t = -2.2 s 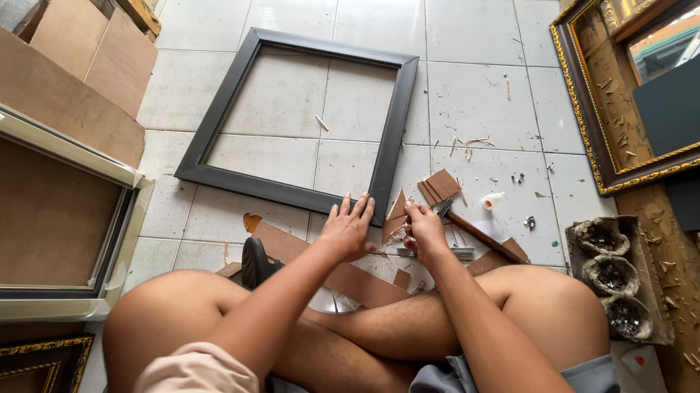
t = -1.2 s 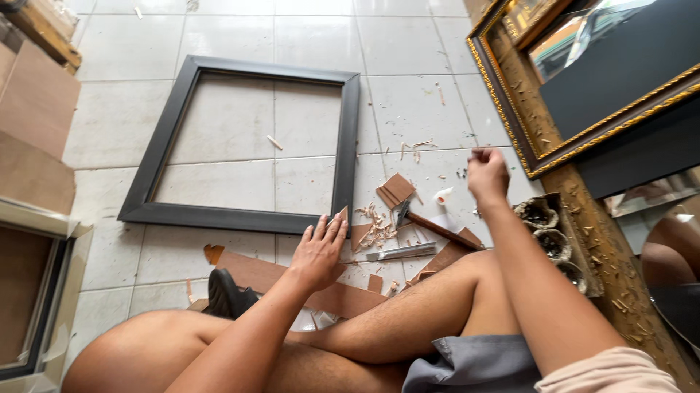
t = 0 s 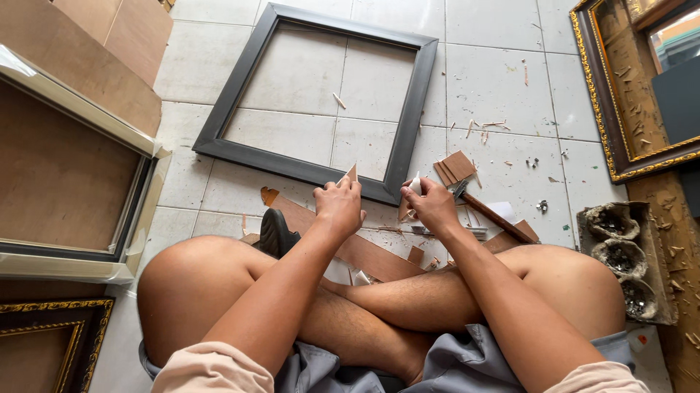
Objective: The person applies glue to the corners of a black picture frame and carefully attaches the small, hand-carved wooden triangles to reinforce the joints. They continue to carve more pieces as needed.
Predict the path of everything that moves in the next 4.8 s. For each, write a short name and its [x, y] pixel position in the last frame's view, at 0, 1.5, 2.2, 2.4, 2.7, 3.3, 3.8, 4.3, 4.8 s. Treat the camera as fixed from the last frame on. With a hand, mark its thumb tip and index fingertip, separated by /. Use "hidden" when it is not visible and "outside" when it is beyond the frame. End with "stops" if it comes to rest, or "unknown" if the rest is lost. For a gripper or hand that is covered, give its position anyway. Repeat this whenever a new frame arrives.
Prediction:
small white glue bottle: [416, 186] [416, 191] [403, 193] stops
right hand: [401, 189]/[403, 186] [405, 201]/[412, 203] [395, 197]/[399, 205] [395, 195]/[401, 203] [399, 197]/[403, 206] [399, 193]/[405, 203] [399, 196]/[406, 206] stops

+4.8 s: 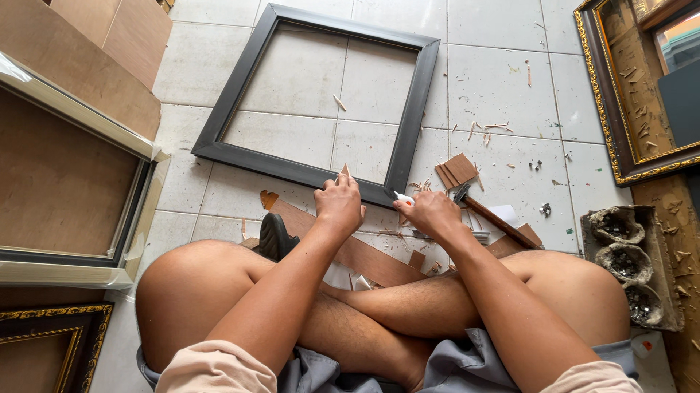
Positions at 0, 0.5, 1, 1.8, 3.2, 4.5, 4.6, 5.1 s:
small wooden triangle: [345, 171] [345, 171] [343, 174] hidden [364, 184] [389, 197] stops
small white glue bottle: [405, 199] [413, 192] [407, 197] [393, 200] [407, 194] [505, 185] stops
left hand: [364, 209]/[349, 182] [363, 209]/[349, 181] [348, 197]/[348, 185] [342, 194]/[351, 179] [368, 193]/[363, 174] [391, 210]/[399, 186] [390, 209]/[398, 182] [362, 187]/[363, 175]
right hand: [399, 198]/[414, 210] [406, 190]/[423, 204] [401, 199]/[418, 212] [387, 198]/[406, 216] [398, 194]/[403, 215] [395, 214]/[397, 181] [397, 208]/[400, 176] [399, 206]/[405, 174]

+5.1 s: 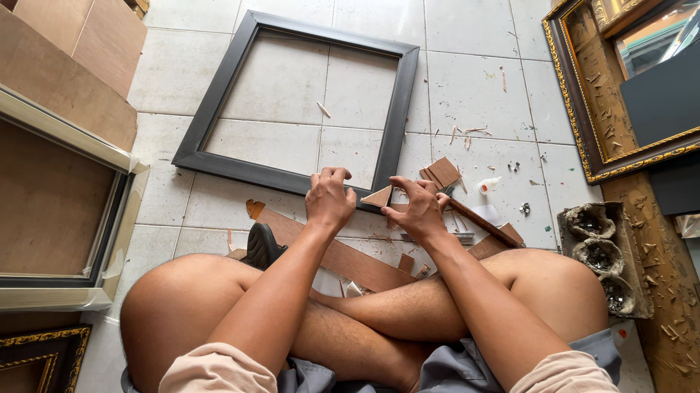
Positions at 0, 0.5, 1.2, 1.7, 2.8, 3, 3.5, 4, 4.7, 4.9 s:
black picture frame: [302, 111] [302, 111] [302, 111] [298, 111] [301, 85] [302, 87] [310, 91] stops
small wooden triangle: [378, 198] [379, 198] [378, 196] hidden [424, 52] stops
small wooden triangle: [398, 209] [398, 209] hidden hidden [372, 215] [384, 225] [369, 234] [351, 236] [357, 225] [358, 222]
silver utility knife: [446, 238] [446, 238] [446, 238] [446, 238] hidden hidden [425, 241] [398, 228] [393, 231] [388, 233]
left hand: [348, 192]/[349, 180] [349, 191]/[348, 180] [355, 224]/[370, 203] [328, 181]/[322, 165] [343, 200]/[343, 168] [345, 188]/[340, 185] [369, 211]/[369, 224] [362, 214]/[354, 224] [358, 212]/[354, 223] [355, 212]/[358, 223]
right hand: [385, 209]/[390, 178] [387, 210]/[392, 176] [394, 222]/[382, 203] [347, 200]/[346, 184] [394, 225]/[387, 205] [393, 224]/[393, 218] [450, 252]/[439, 235] [406, 241]/[401, 245] [394, 229]/[401, 236] [390, 233]/[399, 239]

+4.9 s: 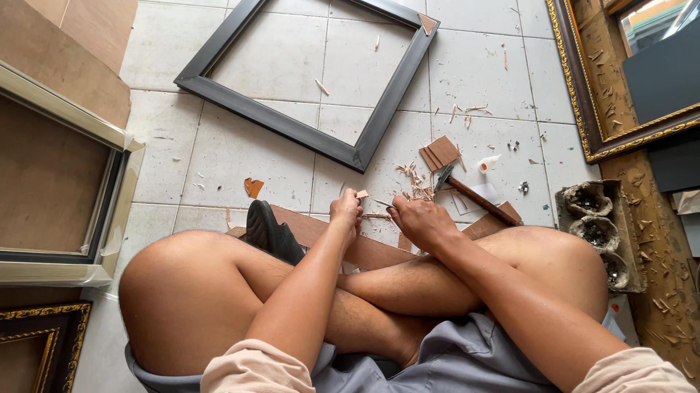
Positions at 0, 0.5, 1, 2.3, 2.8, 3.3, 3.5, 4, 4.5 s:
small wooden triangle: [361, 194] [361, 195] [362, 198] [365, 195] [379, 191] [356, 198] stops
silver utility knife: [392, 207] [391, 207] [388, 208] [407, 193] [409, 191] [395, 207] [389, 208] [384, 209] [380, 211]
left hand: [356, 190]/[359, 201] [356, 191]/[358, 202] [357, 200]/[359, 208] [360, 193]/[365, 204] [383, 196]/[383, 194] [351, 196]/[360, 203] stops
right hand: [392, 208]/[402, 215] [392, 206]/[401, 215] [388, 210]/[399, 219] [405, 198]/[413, 210] [390, 197]/[399, 203] [392, 208]/[401, 218] [389, 209]/[400, 216] [386, 211]/[398, 219] [381, 212]/[392, 223]

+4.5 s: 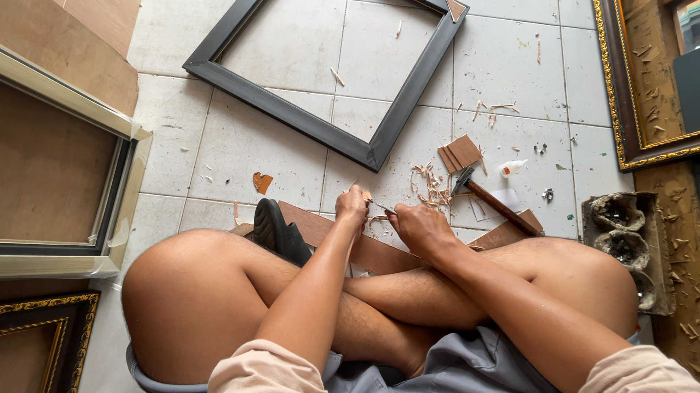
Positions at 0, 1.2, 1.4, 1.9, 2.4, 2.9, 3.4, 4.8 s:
black picture frame: [328, 50] [328, 50] [330, 49] [343, 67] stops
small wooden triangle: [365, 196] [409, 181] [412, 181] [450, 135] stops
small white glue bottle: [511, 168] [511, 168] [511, 168] [511, 168] [511, 168] [498, 150] [418, 178] [414, 174]
silver utility knife: [390, 212] hidden hidden [443, 218] stops
left hand: [360, 192]/[367, 204] [401, 167]/[389, 196] [375, 184]/[363, 148] [386, 204]/[389, 168] [399, 209]/[405, 190] [383, 206]/[378, 192] [370, 216]/[368, 177] [375, 216]/[369, 177]
right hand: [392, 213]/[402, 224] [417, 183]/[415, 191] [416, 184]/[417, 186] [436, 165]/[436, 176] [516, 177]/[552, 178] [488, 151]/[481, 147] [412, 180]/[415, 183] [410, 175]/[417, 183]

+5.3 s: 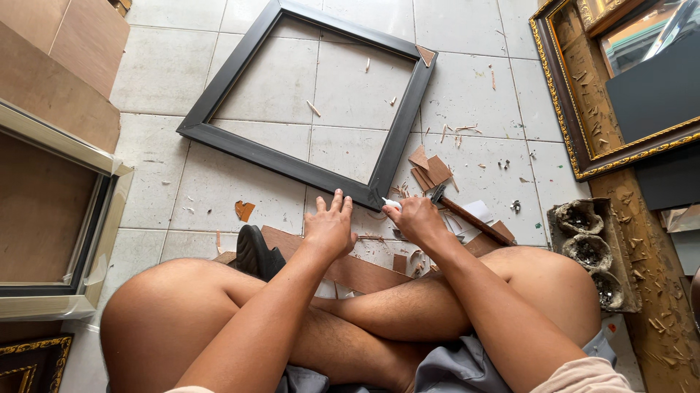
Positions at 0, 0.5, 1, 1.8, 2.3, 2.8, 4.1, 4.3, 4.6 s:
small white glue bottle: [393, 204] [389, 198] [392, 195] [393, 200] [392, 195] [389, 200] [371, 204] [374, 203] [377, 200]
right hand: [387, 204]/[398, 216] [382, 196]/[399, 211] [387, 195]/[398, 202] [390, 196]/[399, 203] [385, 194]/[395, 204] [384, 197]/[395, 214] [365, 204]/[379, 220] [370, 204]/[384, 219] [372, 200]/[384, 216]

